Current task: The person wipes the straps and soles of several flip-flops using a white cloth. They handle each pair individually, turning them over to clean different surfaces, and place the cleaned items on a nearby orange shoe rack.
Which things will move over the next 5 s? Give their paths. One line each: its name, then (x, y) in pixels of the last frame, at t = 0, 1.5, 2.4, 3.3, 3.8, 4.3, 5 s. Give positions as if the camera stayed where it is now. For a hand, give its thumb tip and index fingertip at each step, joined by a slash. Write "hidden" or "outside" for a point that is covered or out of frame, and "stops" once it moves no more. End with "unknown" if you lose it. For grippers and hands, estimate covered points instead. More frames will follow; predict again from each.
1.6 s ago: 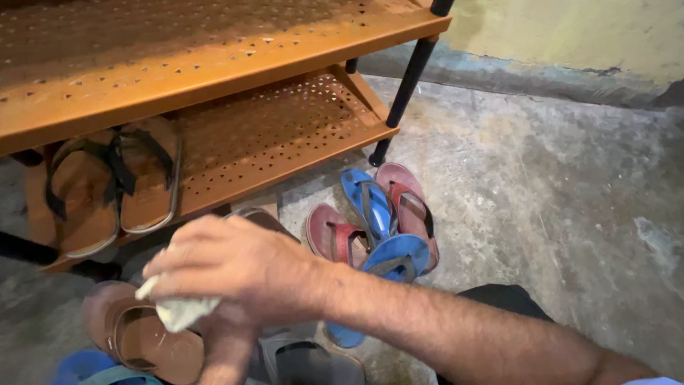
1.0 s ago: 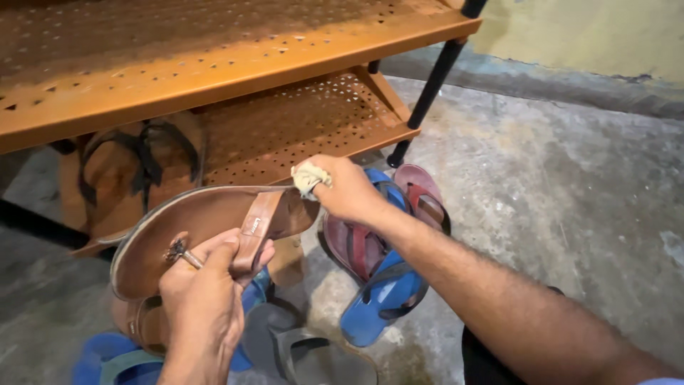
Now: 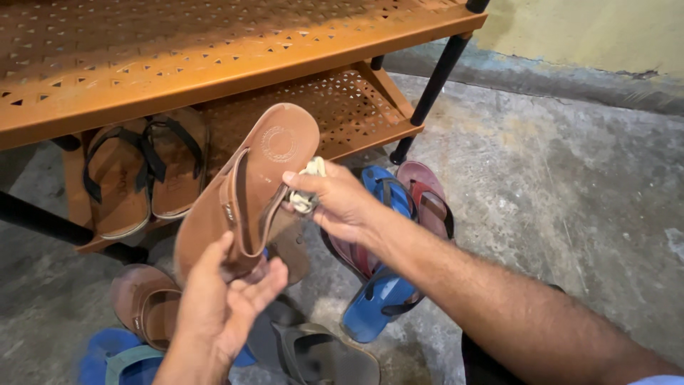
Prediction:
brown leather flip-flop: (248, 192) (273, 214) (257, 227) (228, 235) (240, 235) (244, 242) (272, 206)
white cloth: (306, 186) (289, 200) (278, 223) (246, 237) (258, 219) (255, 220) (226, 255)
left hand: (229, 235)/(251, 243) (260, 247)/(256, 247) (254, 256)/(249, 260) (219, 269)/(212, 261) (225, 277)/(216, 274) (236, 279)/(220, 276) (236, 280)/(227, 275)
right hand: (288, 175)/(286, 169) (286, 212)/(275, 194) (276, 231)/(270, 212) (262, 253)/(249, 231) (268, 228)/(265, 214) (270, 238)/(246, 219) (266, 271)/(242, 255)

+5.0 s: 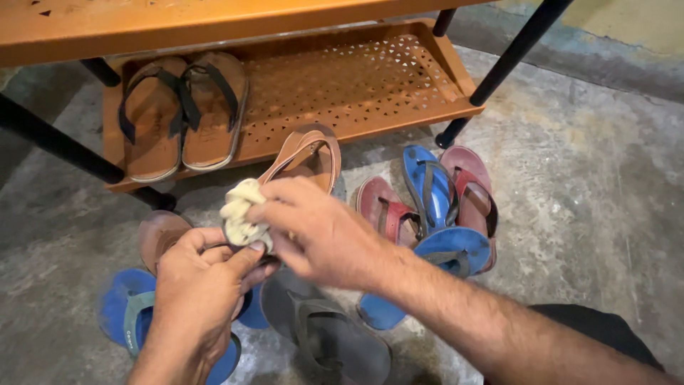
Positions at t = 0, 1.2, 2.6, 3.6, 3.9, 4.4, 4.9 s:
brown leather flip-flop: (299, 169) (296, 162) (245, 184) (273, 182) (269, 182) (270, 188) (261, 193)
white cloth: (245, 214) (263, 202) (281, 174) (365, 127) (333, 158) (364, 144) (361, 117)
left hand: (253, 242)/(244, 234) (249, 240)/(236, 229) (202, 243)/(198, 245) (204, 247)/(204, 244) (201, 248)/(201, 244) (191, 238)/(191, 226) (178, 240)/(177, 219)
right hand: (284, 238)/(261, 216) (279, 227)/(267, 200) (290, 195)/(296, 171) (359, 133)/(362, 109) (345, 150)/(346, 135) (364, 143)/(367, 128) (370, 129)/(362, 87)

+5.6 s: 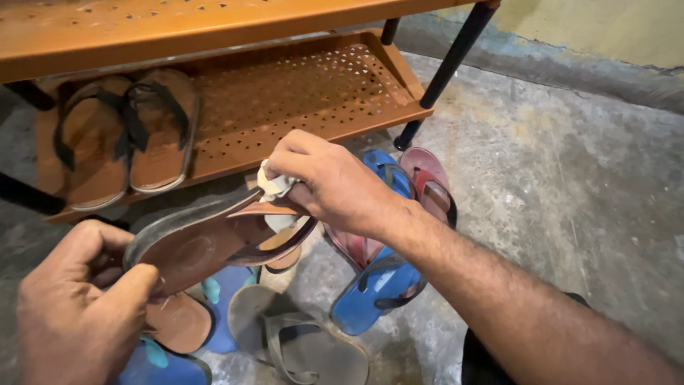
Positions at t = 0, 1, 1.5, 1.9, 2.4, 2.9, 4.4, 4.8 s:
brown leather flip-flop: (224, 237) (167, 277) (191, 234) (195, 231) (208, 229) (210, 183) (217, 211) (216, 224)
white cloth: (275, 184) (197, 255) (294, 178) (258, 188) (250, 194) (326, 138) (267, 198) (273, 190)
left hand: (149, 271)/(143, 253) (199, 257)/(173, 258) (95, 256)/(79, 238) (127, 240)/(113, 230) (149, 244)/(135, 233) (109, 241)/(96, 229) (222, 226)/(219, 223) (222, 230)/(234, 231)
right hand: (289, 188)/(276, 169) (224, 257)/(190, 241) (315, 185)/(293, 169) (282, 199)/(259, 178) (277, 208)/(253, 189) (327, 140)/(326, 127) (286, 228)/(260, 197) (284, 210)/(271, 183)

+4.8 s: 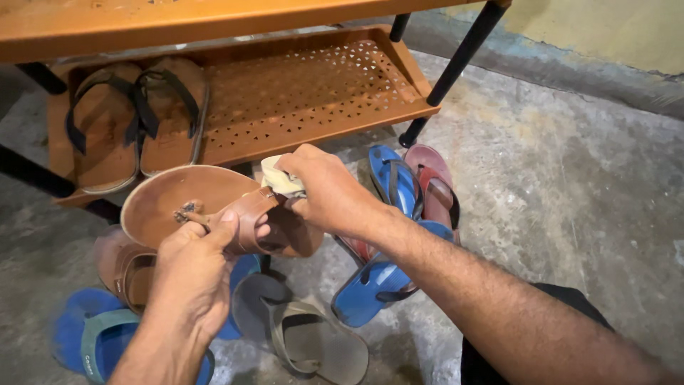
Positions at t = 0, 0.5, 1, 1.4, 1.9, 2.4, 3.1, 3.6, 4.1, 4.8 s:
brown leather flip-flop: (224, 209) (204, 205) (212, 204) (199, 203) (210, 203) (218, 202) (210, 204) (200, 201) (196, 208) (183, 205)
white cloth: (281, 178) (265, 182) (267, 192) (242, 214) (261, 191) (284, 185) (260, 193) (257, 200) (255, 198) (267, 208)
left hand: (230, 215)/(241, 217) (231, 213)/(234, 201) (240, 217)/(248, 207) (246, 227)/(248, 210) (245, 228)/(247, 216) (238, 224)/(242, 213) (242, 227)/(243, 213) (242, 226)/(243, 215) (228, 203)/(241, 207) (204, 190)/(235, 178)
right hand: (292, 198)/(279, 170) (287, 181)/(273, 167) (285, 205)/(274, 183) (258, 224)/(250, 202) (273, 202)/(259, 188) (289, 193)/(276, 178) (272, 206)/(257, 190) (261, 210)/(255, 195) (255, 192)/(246, 185) (254, 220)/(258, 203)

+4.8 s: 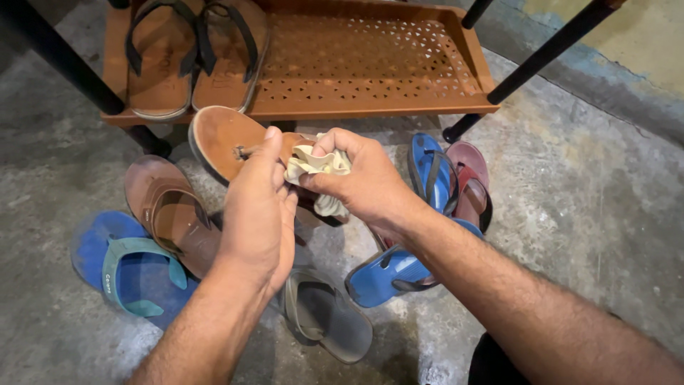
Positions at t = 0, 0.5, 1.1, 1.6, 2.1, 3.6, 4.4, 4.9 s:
brown leather flip-flop: (240, 150) (295, 166) (289, 184) (291, 184) (298, 213) (268, 168) (277, 184) (283, 185)
white cloth: (320, 171) (316, 180) (338, 151) (320, 137) (288, 160) (298, 175) (327, 167) (340, 182)
left hand: (268, 138)/(294, 134) (289, 191)/(294, 137) (293, 177)/(277, 143) (302, 176)/(282, 141) (296, 179)/(280, 149) (278, 175)/(255, 138) (264, 202)/(274, 127) (260, 214)/(293, 123)
right hand: (305, 181)/(312, 164) (324, 192)/(320, 183) (335, 144)/(333, 140) (338, 161)/(315, 127) (321, 191)/(298, 164) (312, 199)/(308, 169) (330, 177)/(327, 144) (335, 181)/(326, 145)

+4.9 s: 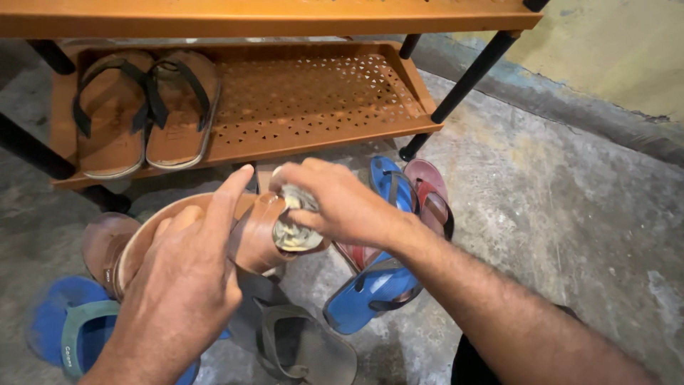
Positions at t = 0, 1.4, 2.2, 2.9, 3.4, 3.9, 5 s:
brown leather flip-flop: (237, 230) (253, 222) (246, 209) (245, 190) (183, 204) (161, 207) (158, 198)
white cloth: (296, 218) (270, 174) (274, 212) (302, 185) (284, 187) (279, 183) (279, 197)
left hand: (217, 263)/(241, 170) (266, 239)/(260, 240) (248, 223)/(247, 218) (210, 194)/(250, 227) (182, 204)/(178, 208) (198, 206)/(175, 227) (217, 211)/(188, 225)
right hand: (291, 217)/(277, 185) (280, 199)/(280, 177) (275, 230)/(264, 219) (294, 180)/(298, 170) (280, 203)/(287, 192) (293, 208)/(270, 179) (298, 214)/(277, 200)

